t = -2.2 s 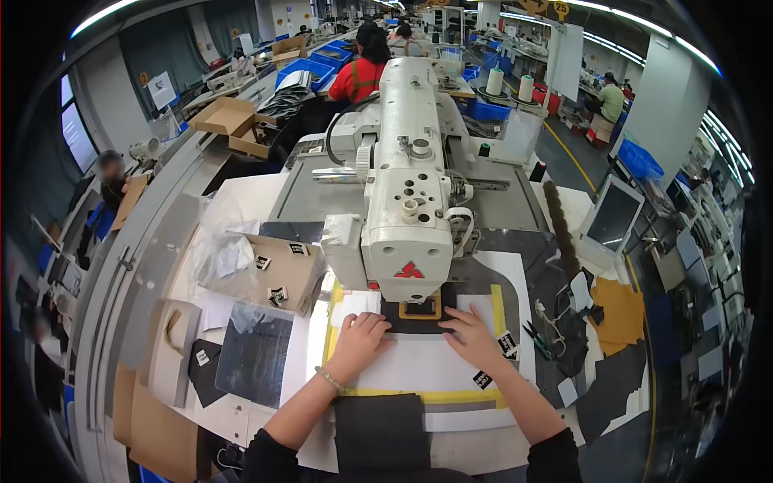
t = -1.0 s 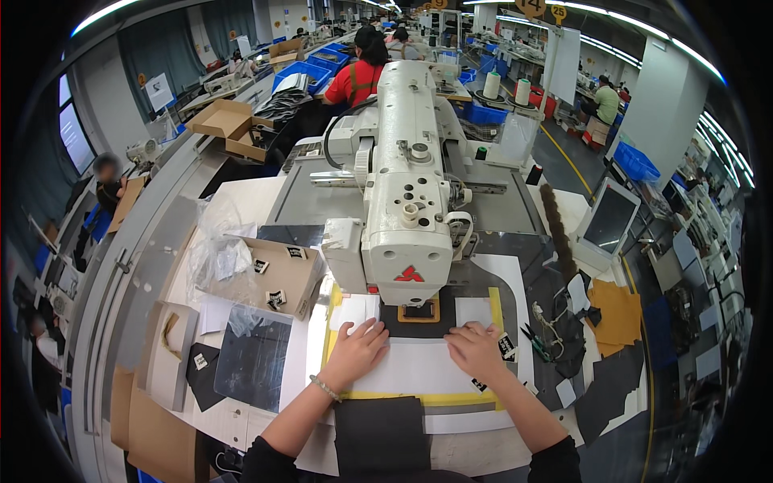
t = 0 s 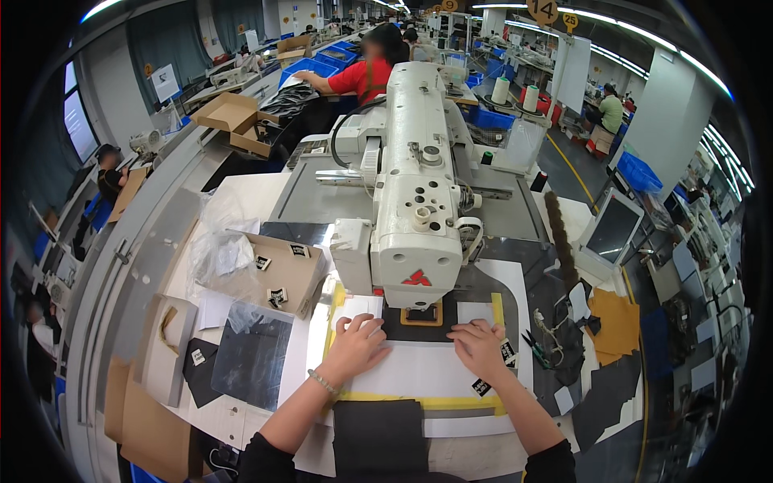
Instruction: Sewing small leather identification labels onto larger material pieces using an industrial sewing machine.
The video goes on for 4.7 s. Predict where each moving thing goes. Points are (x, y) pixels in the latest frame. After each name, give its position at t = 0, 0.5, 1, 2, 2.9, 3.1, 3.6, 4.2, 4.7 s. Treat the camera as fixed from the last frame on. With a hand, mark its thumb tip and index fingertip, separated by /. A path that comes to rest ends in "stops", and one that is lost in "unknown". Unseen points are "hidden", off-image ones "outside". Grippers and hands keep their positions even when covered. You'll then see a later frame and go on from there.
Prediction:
small printed brand label: (481, 388) (481, 388) (481, 388) (481, 385) (426, 359) (422, 350) (415, 319) (417, 314) (419, 311)
left hand: (386, 350)/(381, 340) (384, 352)/(385, 343) (383, 352)/(384, 341) (384, 352)/(386, 339) (419, 363)/(432, 346) (411, 351)/(422, 336) (405, 333)/(412, 323) (411, 343)/(416, 323) (417, 349)/(417, 320)
right hand: (458, 344)/(453, 338) (454, 340)/(448, 330) (456, 342)/(450, 331) (485, 392)/(490, 378) (420, 365)/(428, 360) (419, 355)/(427, 348) (430, 327)/(423, 320) (430, 321)/(423, 315) (429, 328)/(428, 319)

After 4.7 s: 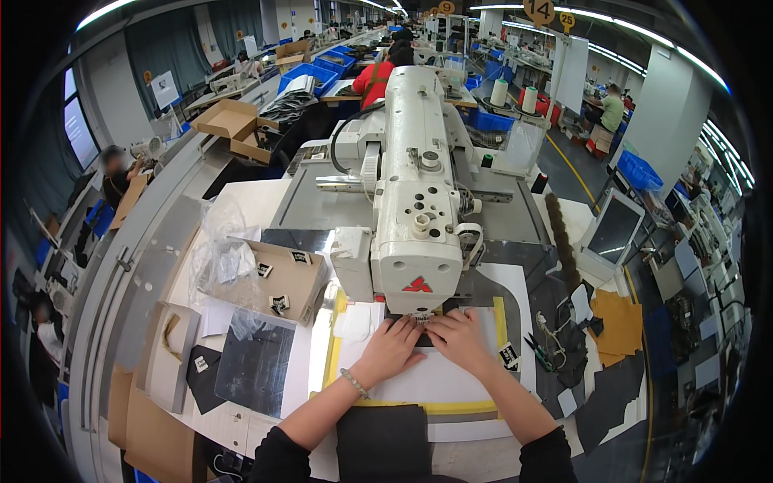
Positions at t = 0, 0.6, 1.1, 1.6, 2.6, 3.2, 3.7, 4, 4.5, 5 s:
black leather panel: (423, 334) (416, 336) (417, 335) (416, 336) (411, 326) (413, 327) (406, 336) stops
small printed brand label: (422, 316) hidden hidden hidden hidden hidden (404, 319) hidden hidden hidden
left hand: (420, 354)/(420, 325) (413, 350)/(407, 317) (414, 353)/(399, 310) (413, 353)/(399, 309) (386, 322)/(391, 310) (389, 318)/(393, 308) (385, 339)/(395, 325) (392, 340)/(403, 325) stops
right hand: (432, 333)/(430, 324) (423, 346)/(420, 326) (427, 345)/(419, 325) (429, 346)/(418, 326) (429, 338)/(418, 316) (438, 339)/(430, 321) (423, 352)/(418, 336) stops

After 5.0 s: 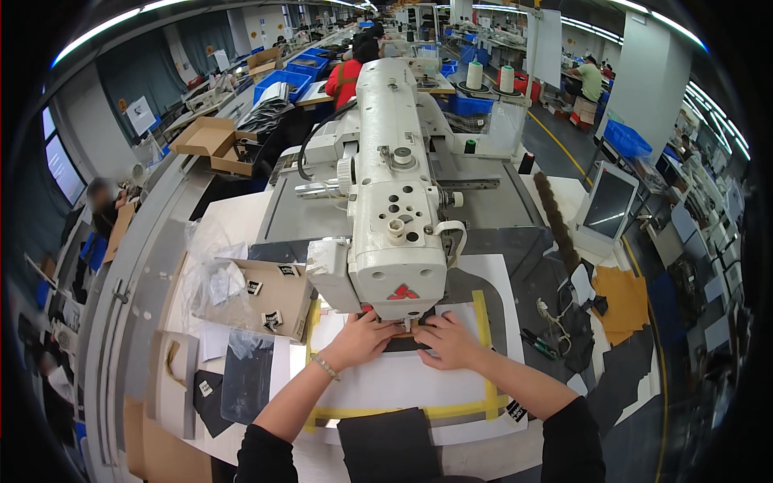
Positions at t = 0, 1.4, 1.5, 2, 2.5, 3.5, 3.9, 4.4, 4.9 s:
black leather panel: (406, 342) (410, 331) (418, 335) (423, 328) (415, 369) (390, 408) (389, 412) (390, 413) (376, 392)
small printed brand label: hidden (415, 321) (415, 321) (420, 320) (420, 381) (405, 412) (408, 413) (410, 412) (364, 421)
green-handled thread snips: (539, 344) (539, 344) (539, 344) (539, 344) (539, 344) (463, 343) (423, 364) (422, 367) (493, 338)
left hand: (388, 341)/(400, 331) (372, 341)/(377, 337) (383, 347)/(387, 346) (395, 341)/(397, 336) (395, 414)/(407, 405) (419, 443)/(428, 430) (422, 445)/(433, 432) (415, 442)/(426, 427) (362, 388)/(362, 366)
right hand: (421, 354)/(420, 339) (443, 341)/(436, 332) (454, 348)/(447, 340) (444, 341)/(448, 334) (459, 396)/(455, 394) (467, 347)/(462, 338) (441, 359)/(415, 350) (434, 365)/(417, 356) (499, 339)/(493, 323)

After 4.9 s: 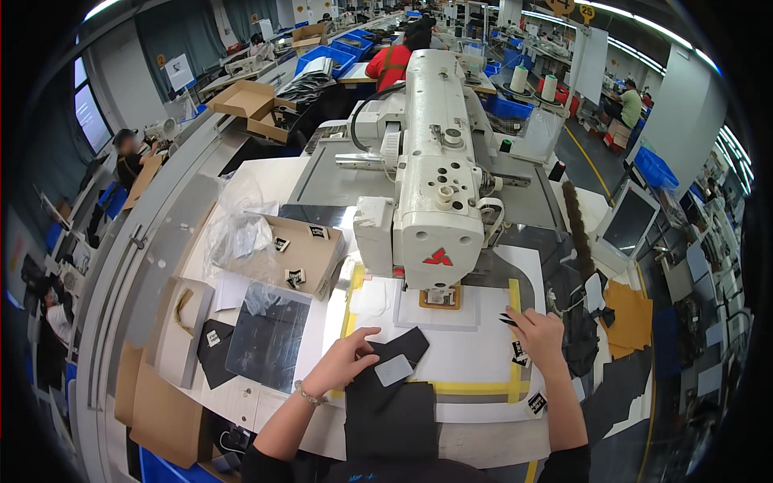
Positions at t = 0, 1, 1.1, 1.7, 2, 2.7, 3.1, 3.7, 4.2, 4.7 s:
black leather panel: (389, 361) (286, 360) stops
small printed brand label: (371, 386) (280, 378) stops
green-handled thread snips: (512, 321) (555, 317) (562, 327) stops
small pale backing patch: (579, 389) (579, 389) (579, 389) (579, 389) (579, 389) (577, 389) (545, 400) (453, 322) (444, 316) (442, 305)
left hand: (376, 355)/(380, 334) (320, 349)/(331, 326) (348, 315)/(357, 299) (375, 292)/(378, 280) (369, 298)/(373, 283) (366, 309)/(369, 292) (422, 359)/(431, 343) (439, 334)/(444, 330) (431, 338)/(437, 325) (430, 340)/(434, 324)
right hand: (513, 329)/(511, 312) (555, 328)/(563, 309) (553, 329)/(562, 308) (443, 366)/(439, 351) (407, 357)/(401, 345) (573, 410)/(581, 391) (536, 405)/(539, 398) (461, 329)/(457, 323) (457, 334)/(453, 324) (439, 342)/(443, 319)

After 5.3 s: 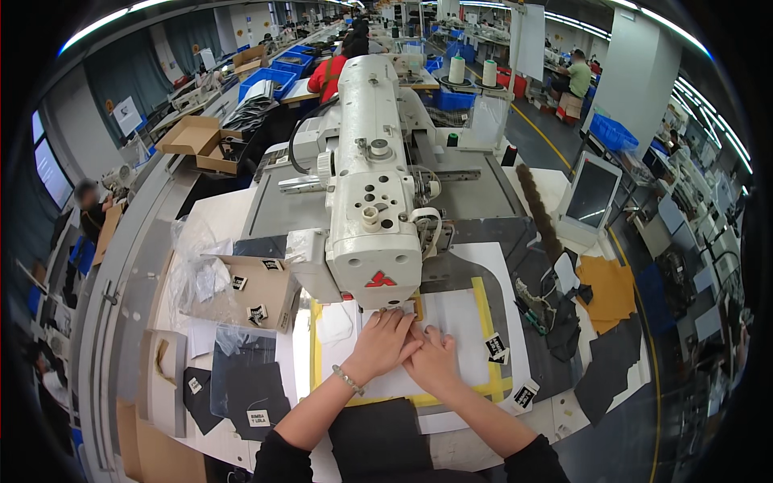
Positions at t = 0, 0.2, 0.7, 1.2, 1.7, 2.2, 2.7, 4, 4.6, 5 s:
black leather panel: (378, 437) (378, 437) (378, 437) (378, 437) (378, 437) (379, 440) (383, 424) (464, 336) (433, 318) (401, 323)
left hand: (419, 343)/(409, 315) (417, 339)/(412, 315) (402, 377)/(412, 352) (394, 419)/(405, 403) (389, 422)/(401, 409) (391, 421)/(396, 413) (407, 400)/(410, 392) (414, 364)/(425, 359) (387, 346)/(395, 339) (368, 341)/(372, 332)
right hand: (404, 354)/(406, 334) (405, 355)/(407, 336) (428, 400)/(425, 380) (417, 442)/(416, 417) (415, 442)/(413, 416) (425, 427)/(425, 416) (413, 431)/(402, 419) (480, 360)/(497, 308) (453, 340)/(467, 297) (437, 339)/(428, 329)

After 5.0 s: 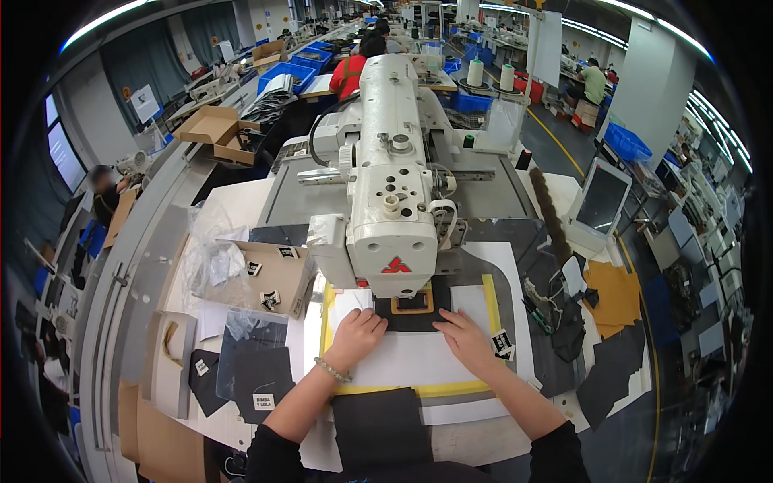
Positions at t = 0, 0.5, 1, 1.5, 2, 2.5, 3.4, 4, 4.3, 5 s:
left hand: (379, 331)/(383, 323) (376, 330)/(382, 324) (376, 336)/(383, 324) (373, 340)/(373, 329) (375, 340)/(375, 332) (374, 339)/(374, 333) (377, 340)/(378, 327) (376, 341)/(376, 332) (376, 342)/(376, 334) (385, 333)/(383, 307)
right hand: (445, 334)/(437, 323) (445, 328)/(438, 320) (447, 327)/(441, 318) (460, 329)/(450, 324) (459, 333)/(448, 328) (468, 327)/(453, 319) (458, 338)/(444, 326) (456, 336)/(445, 326) (445, 324)/(443, 307) (444, 322)/(444, 304)

